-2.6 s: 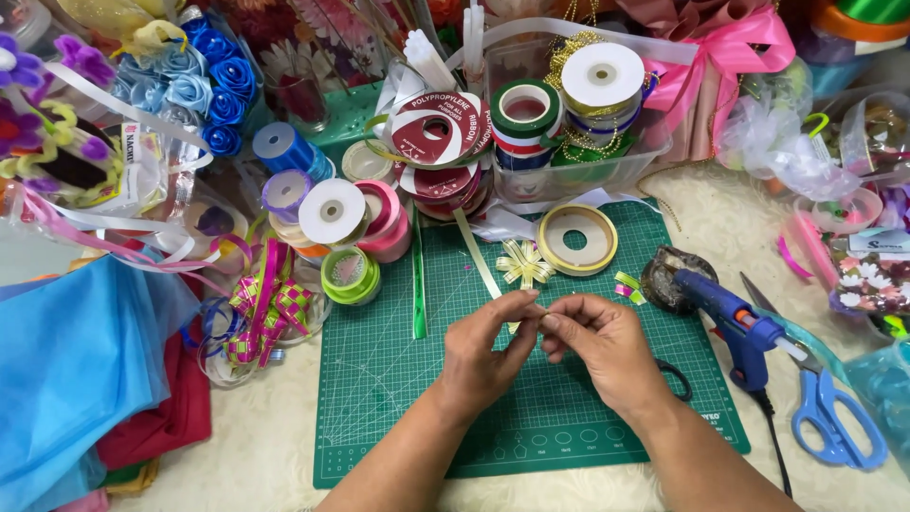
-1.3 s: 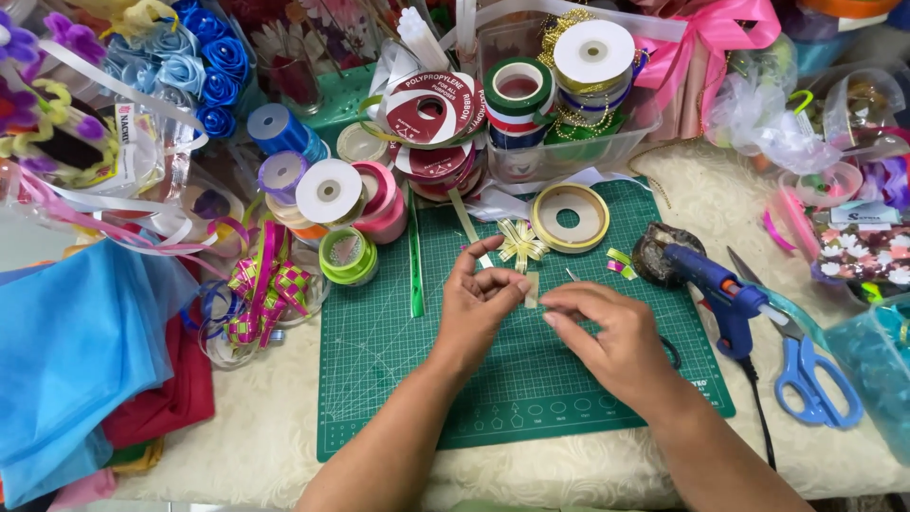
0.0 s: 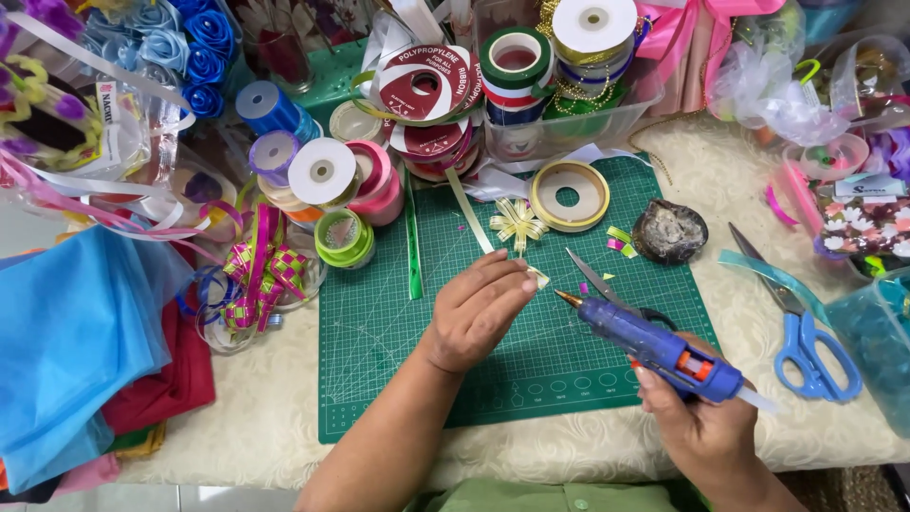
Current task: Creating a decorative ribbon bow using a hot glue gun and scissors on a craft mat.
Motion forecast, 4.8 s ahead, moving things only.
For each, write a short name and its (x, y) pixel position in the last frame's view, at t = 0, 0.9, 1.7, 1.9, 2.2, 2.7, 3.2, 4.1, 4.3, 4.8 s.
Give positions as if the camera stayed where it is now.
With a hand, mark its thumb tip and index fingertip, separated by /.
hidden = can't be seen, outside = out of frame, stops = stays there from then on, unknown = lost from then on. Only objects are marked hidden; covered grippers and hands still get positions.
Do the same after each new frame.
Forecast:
blue hot glue gun: (661, 353) (643, 347) (646, 347) (648, 346) (647, 347) (646, 351) (652, 350) (663, 339) (709, 266) (711, 246)
small cream-gold ribbon piece: (537, 277) (538, 277) (542, 279) (542, 280) (542, 279) (545, 280) (544, 280) (549, 284) (547, 282) (516, 260)
left hand: (530, 289)/(534, 283) (539, 295)/(541, 290) (540, 295)/(543, 290) (543, 294)/(543, 290) (542, 295)/(545, 290) (545, 298)/(545, 291) (545, 296)/(546, 292) (541, 299)/(545, 292) (533, 285)/(532, 279) (511, 255)/(480, 214)
right hand: (649, 373)/(648, 354) (633, 368)/(642, 349) (636, 369)/(647, 350) (639, 369)/(650, 351) (637, 370)/(645, 351) (635, 372)/(643, 358) (641, 371)/(651, 356) (651, 359)/(659, 350) (697, 289)/(717, 322) (749, 277)/(858, 242)

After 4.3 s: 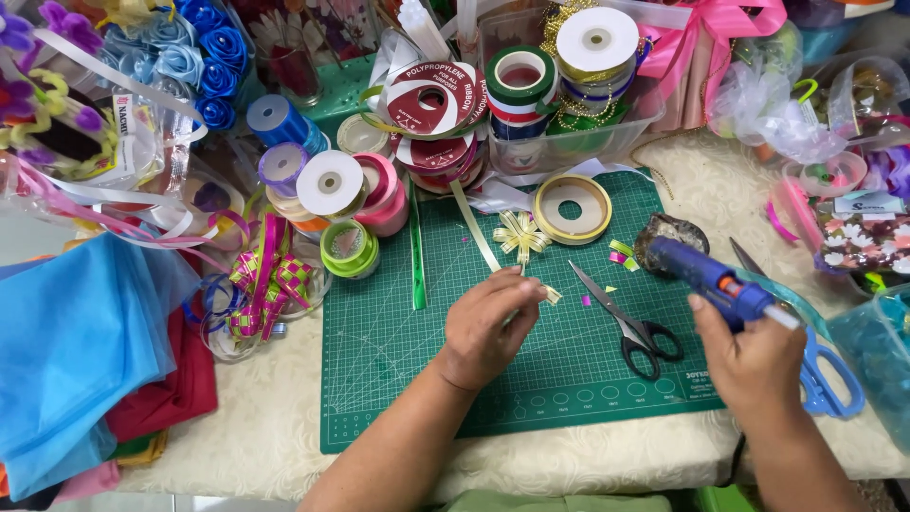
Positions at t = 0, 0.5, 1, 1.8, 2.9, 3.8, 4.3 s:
blue hot glue gun: (711, 280) (712, 260) stops
small cream-gold ribbon piece: (550, 294) (519, 271) (527, 277) (540, 284) (552, 296) stops
left hand: (536, 296)/(535, 290) (515, 267)/(484, 226) (530, 284)/(518, 244) (538, 284)/(510, 241) (541, 295)/(514, 231) (547, 292)/(527, 241) (544, 295)/(532, 245)
right hand: (699, 302)/(718, 336) (750, 292)/(857, 259) (535, 290)/(535, 297) (540, 295)/(538, 294) (550, 290)/(551, 282) (557, 286)/(559, 282) (553, 292)/(553, 290)

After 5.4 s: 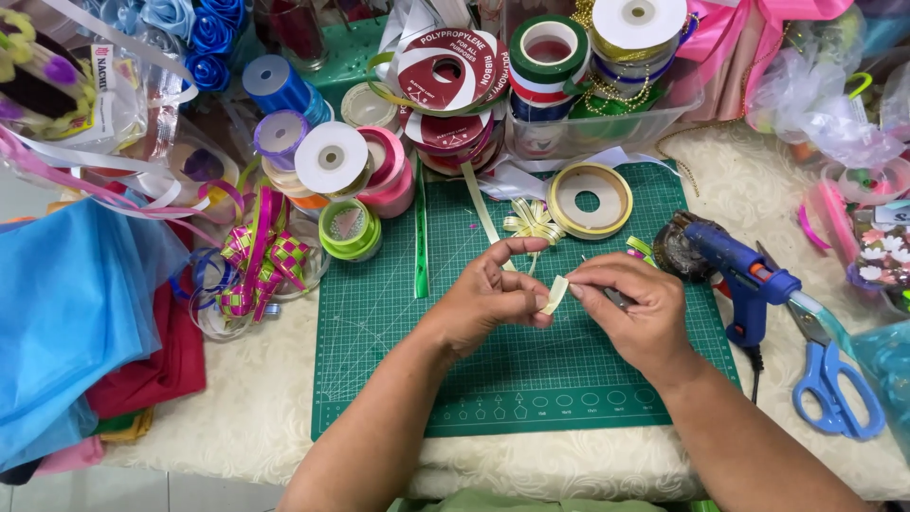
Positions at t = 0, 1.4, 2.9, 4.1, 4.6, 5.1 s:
left hand: (545, 305)/(545, 247) (552, 280)/(561, 278) (551, 283)/(553, 275) (559, 291)/(566, 280) (551, 291)/(562, 285) (548, 288)/(565, 284)

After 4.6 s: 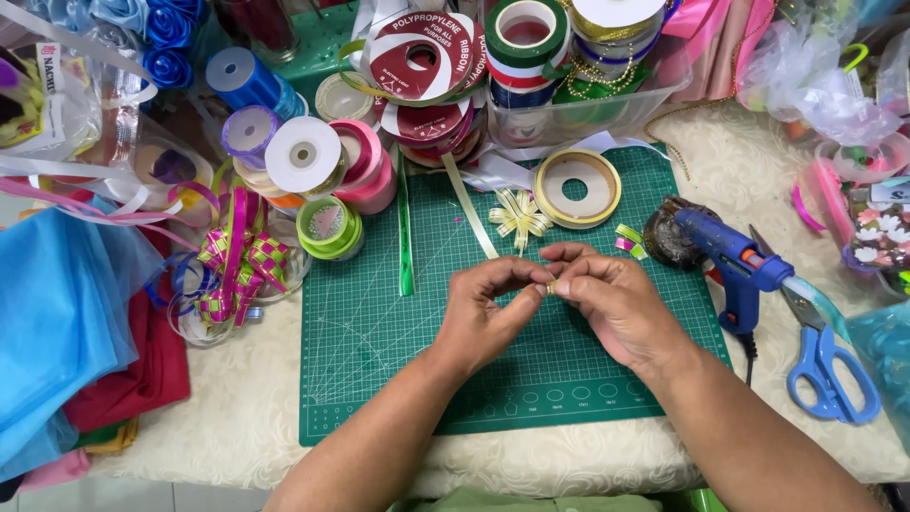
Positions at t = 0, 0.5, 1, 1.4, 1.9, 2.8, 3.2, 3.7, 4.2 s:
small cream-gold ribbon piece: (550, 287) (549, 288) (552, 291) (560, 297) (565, 279) (550, 274) (549, 270) (551, 269) (546, 263)
left hand: (539, 286)/(550, 279) (536, 283)/(553, 279) (536, 290)/(554, 286) (549, 296)/(567, 291) (545, 286)/(551, 282) (545, 280)/(546, 275) (543, 276)/(541, 273) (544, 274)/(543, 272) (544, 267)/(541, 252)
right hand: (556, 288)/(554, 291) (557, 287)/(551, 287) (579, 266)/(556, 288) (564, 286)/(557, 297) (572, 276)/(575, 277) (558, 279)/(561, 280) (559, 275)/(557, 268) (555, 270)/(557, 271) (553, 269)/(550, 269)

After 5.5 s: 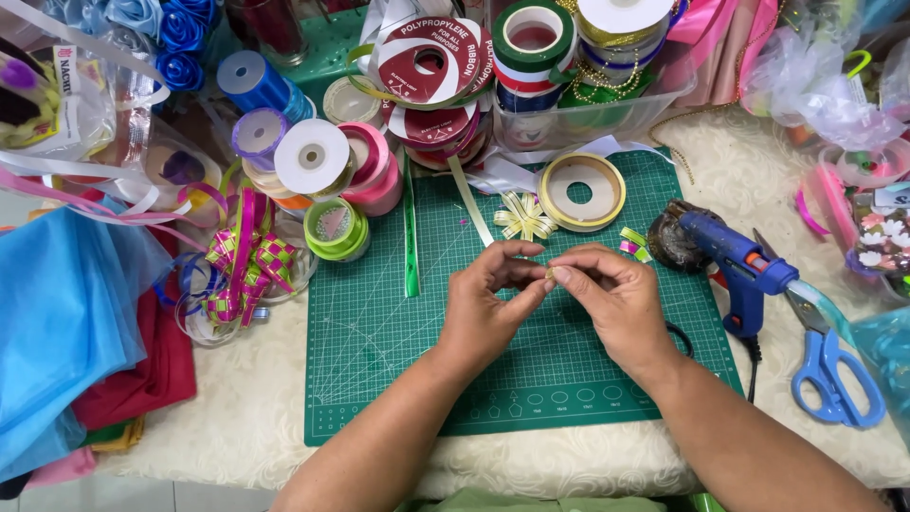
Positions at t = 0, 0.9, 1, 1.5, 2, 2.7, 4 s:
blue hot glue gun: (739, 260) (739, 260) (739, 260) (739, 260) (739, 260) (739, 260) (763, 304)
small cream-gold ribbon piece: (549, 272) (550, 267) (547, 265) (551, 266) (547, 268) (555, 268) (554, 292)
left hand: (550, 285)/(539, 249) (547, 276)/(542, 270) (544, 273)/(539, 269) (547, 276)/(542, 269) (539, 269)/(540, 271) (543, 270)/(550, 269) (542, 305)/(543, 302)
right hand: (552, 266)/(548, 260) (566, 259)/(559, 257) (560, 265)/(558, 260) (552, 272)/(553, 268) (556, 265)/(551, 272) (561, 268)/(553, 271) (737, 327)/(726, 313)

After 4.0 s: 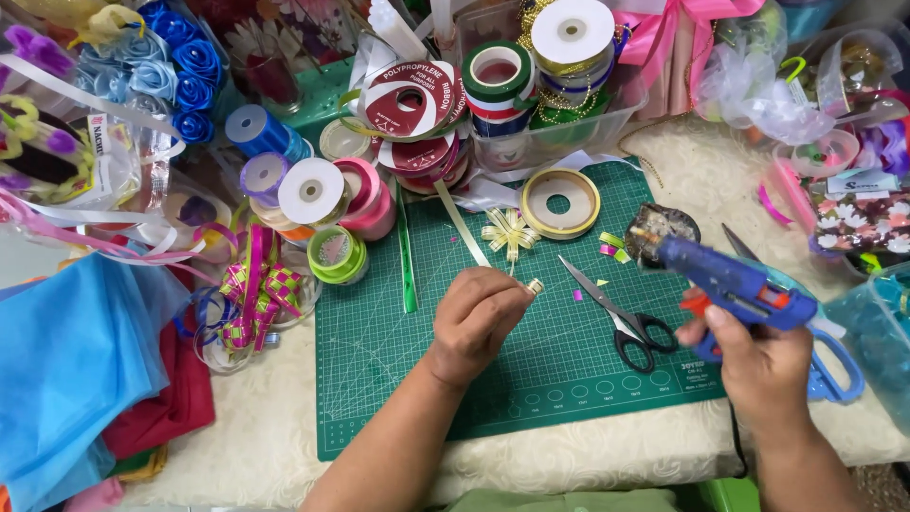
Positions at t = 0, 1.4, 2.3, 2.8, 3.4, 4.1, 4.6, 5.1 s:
blue hot glue gun: (737, 289) (661, 352) (670, 348) (668, 351) (717, 248) (724, 255) stops
small cream-gold ribbon piece: (535, 287) (544, 296) (546, 296) (543, 299) (499, 263) (490, 245) (515, 261) (558, 234)
left hand: (525, 299)/(526, 297) (531, 309)/(539, 303) (535, 310)/(541, 302) (535, 310)/(538, 303) (493, 272)/(493, 272) (489, 249)/(491, 250) (511, 265)/(516, 265) (500, 261)/(496, 251)
right hand: (710, 309)/(700, 298) (648, 375)/(645, 356) (652, 366)/(651, 367) (651, 371)/(649, 372) (708, 268)/(729, 290) (570, 251)/(561, 252) (522, 266)/(520, 261) (565, 234)/(566, 237)

